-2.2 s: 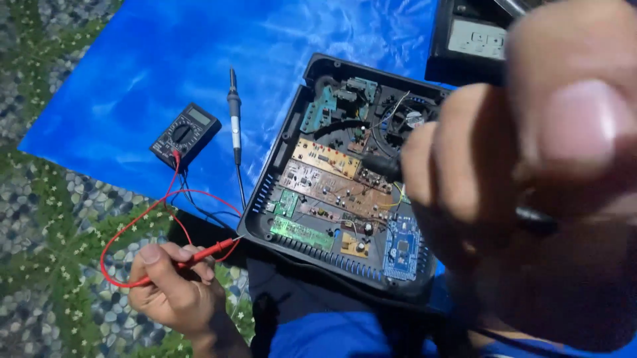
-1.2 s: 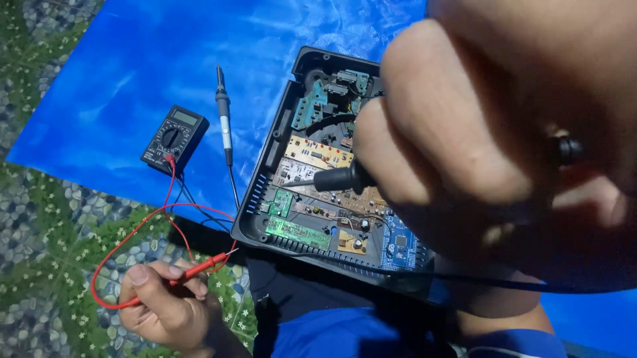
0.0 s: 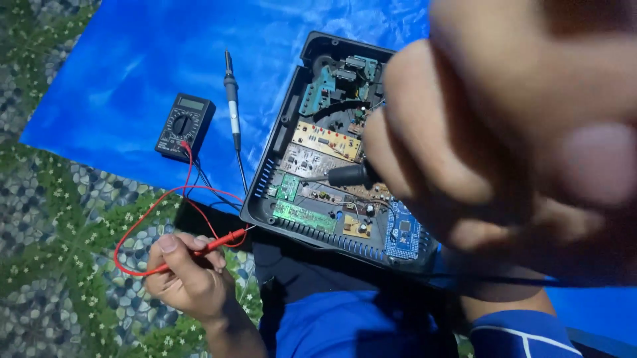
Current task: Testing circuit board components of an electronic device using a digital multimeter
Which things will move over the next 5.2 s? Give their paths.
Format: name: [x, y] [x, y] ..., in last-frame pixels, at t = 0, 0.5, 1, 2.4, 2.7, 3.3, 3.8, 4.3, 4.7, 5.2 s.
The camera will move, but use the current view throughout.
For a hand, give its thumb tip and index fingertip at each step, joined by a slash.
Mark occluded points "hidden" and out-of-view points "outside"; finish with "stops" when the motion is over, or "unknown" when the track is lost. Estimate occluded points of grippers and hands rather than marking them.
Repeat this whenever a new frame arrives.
red multimeter probe: [216, 244] [214, 236] [222, 219] [236, 197] [237, 195] [237, 193] [236, 195] [234, 205] stops
black multimeter probe: [378, 172] [335, 170] [298, 173] [291, 171] stops
left hand: [162, 240]/[193, 249] [192, 222]/[220, 231] [208, 203]/[233, 216] [240, 186]/[255, 194] [240, 187]/[254, 191] [240, 186]/[253, 188] [239, 185]/[253, 191] [237, 197]/[251, 199] [240, 197]/[254, 198] [240, 200]/[255, 202]

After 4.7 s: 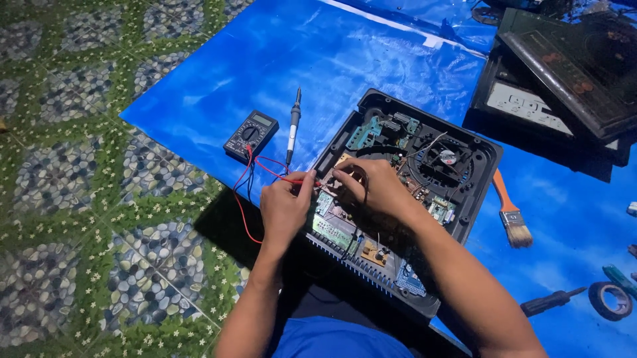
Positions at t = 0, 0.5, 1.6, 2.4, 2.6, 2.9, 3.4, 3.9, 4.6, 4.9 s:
red multimeter probe: [302, 182] [302, 182] [303, 185] [302, 188] [306, 187] [309, 188] [310, 190] [307, 179] [312, 172] [311, 172]
black multimeter probe: [349, 173] [350, 173] [350, 172] [353, 171] [355, 171] [355, 171] [354, 171] [362, 165] stops
left hand: [309, 175]/[314, 183] [309, 176]/[315, 185] [312, 176]/[316, 185] [312, 181]/[317, 190] [316, 180]/[323, 188] [317, 182]/[321, 188] [320, 184]/[323, 191] [318, 170]/[323, 179] [323, 165]/[325, 171] [323, 165]/[325, 171]
right hand: [339, 174]/[337, 172] [339, 175]/[336, 171] [340, 174]/[338, 171] [342, 170]/[340, 169] [343, 171]/[344, 172] [344, 171]/[344, 173] [344, 172]/[343, 175] [350, 160]/[348, 158] [349, 164]/[346, 161] [348, 166]/[345, 162]

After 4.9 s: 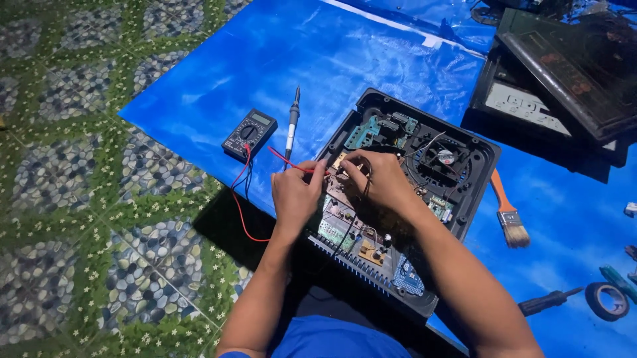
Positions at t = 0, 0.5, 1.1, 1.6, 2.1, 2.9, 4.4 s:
red multimeter probe: [311, 170] [308, 173] [309, 172] [309, 174] [310, 185] [313, 186] [315, 181]
left hand: [322, 163]/[324, 169] [318, 165]/[322, 173] [320, 164]/[323, 172] [320, 167]/[323, 173] [320, 176]/[324, 184] [326, 176]/[327, 186] [328, 171]/[329, 178]
right hand: [347, 164]/[344, 160] [347, 164]/[344, 162] [346, 166]/[344, 164] [346, 166]/[344, 163] [350, 168]/[350, 171] [347, 175]/[346, 177] [353, 165]/[350, 162]

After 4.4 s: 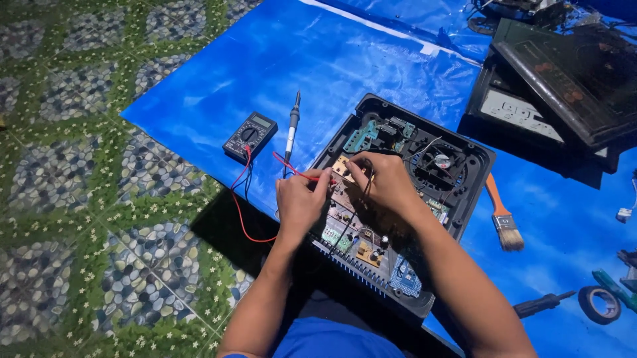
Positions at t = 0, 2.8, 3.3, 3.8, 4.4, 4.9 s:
red multimeter probe: [317, 180] [331, 207] [328, 200] [337, 202] [354, 215] [344, 211]
black multimeter probe: [362, 167] [377, 190] stops
left hand: [329, 171]/[330, 178] [346, 194]/[341, 197] [342, 189]/[340, 192] [353, 190]/[350, 192] [365, 205]/[360, 209] [358, 199]/[354, 204]

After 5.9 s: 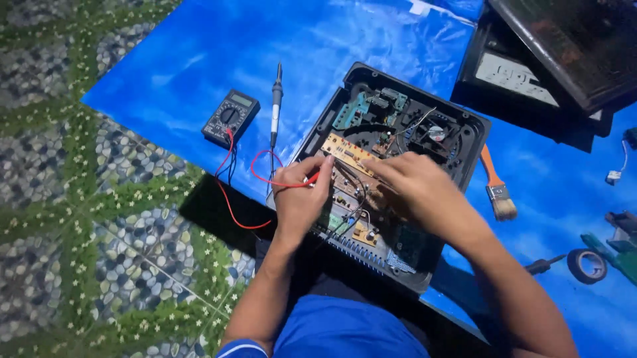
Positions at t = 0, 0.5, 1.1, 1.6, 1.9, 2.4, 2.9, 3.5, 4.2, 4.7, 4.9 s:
red multimeter probe: [314, 178] [307, 172] [304, 170] [308, 163] [307, 157] [308, 147] [298, 153] [286, 167] [293, 161] [290, 154] [288, 149]
black multimeter probe: [347, 172] [348, 162] [356, 147] [360, 145] [362, 141] [364, 132] [356, 139] [346, 141] [338, 147] [338, 141] [337, 137]
left hand: [329, 157]/[330, 166] [319, 154]/[322, 161] [317, 152]/[318, 159] [322, 147]/[324, 152] [320, 141]/[322, 146] [327, 137]/[327, 143] [318, 140]/[317, 158] [298, 144]/[300, 171] [306, 138]/[299, 165] [301, 129]/[297, 160] [299, 123]/[297, 155]
right hand: [382, 188]/[367, 164] [374, 184]/[361, 167] [389, 176]/[371, 147] [369, 155]/[356, 144] [362, 142]/[356, 133] [361, 133]/[357, 126] [355, 141]/[352, 135] [344, 141]/[341, 135] [336, 147]/[330, 140] [338, 145]/[332, 138] [338, 142]/[331, 136]

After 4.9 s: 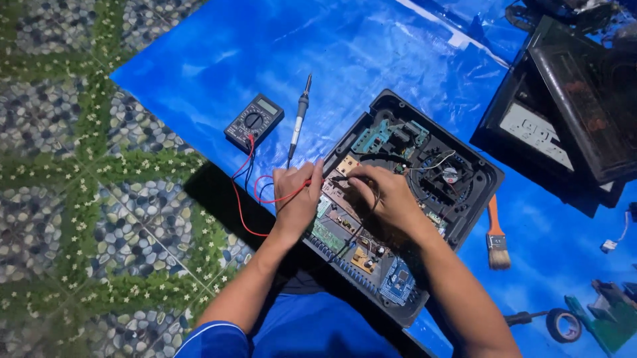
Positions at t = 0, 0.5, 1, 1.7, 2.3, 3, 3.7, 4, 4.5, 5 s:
left hand: [323, 161]/[315, 188] [321, 158]/[313, 185] [320, 156]/[310, 184] [323, 162]/[312, 187] [322, 172]/[310, 195] [321, 171]/[308, 196] [316, 167]/[306, 192] [318, 169]/[305, 194] [318, 169]/[306, 195] [322, 175]/[308, 198]

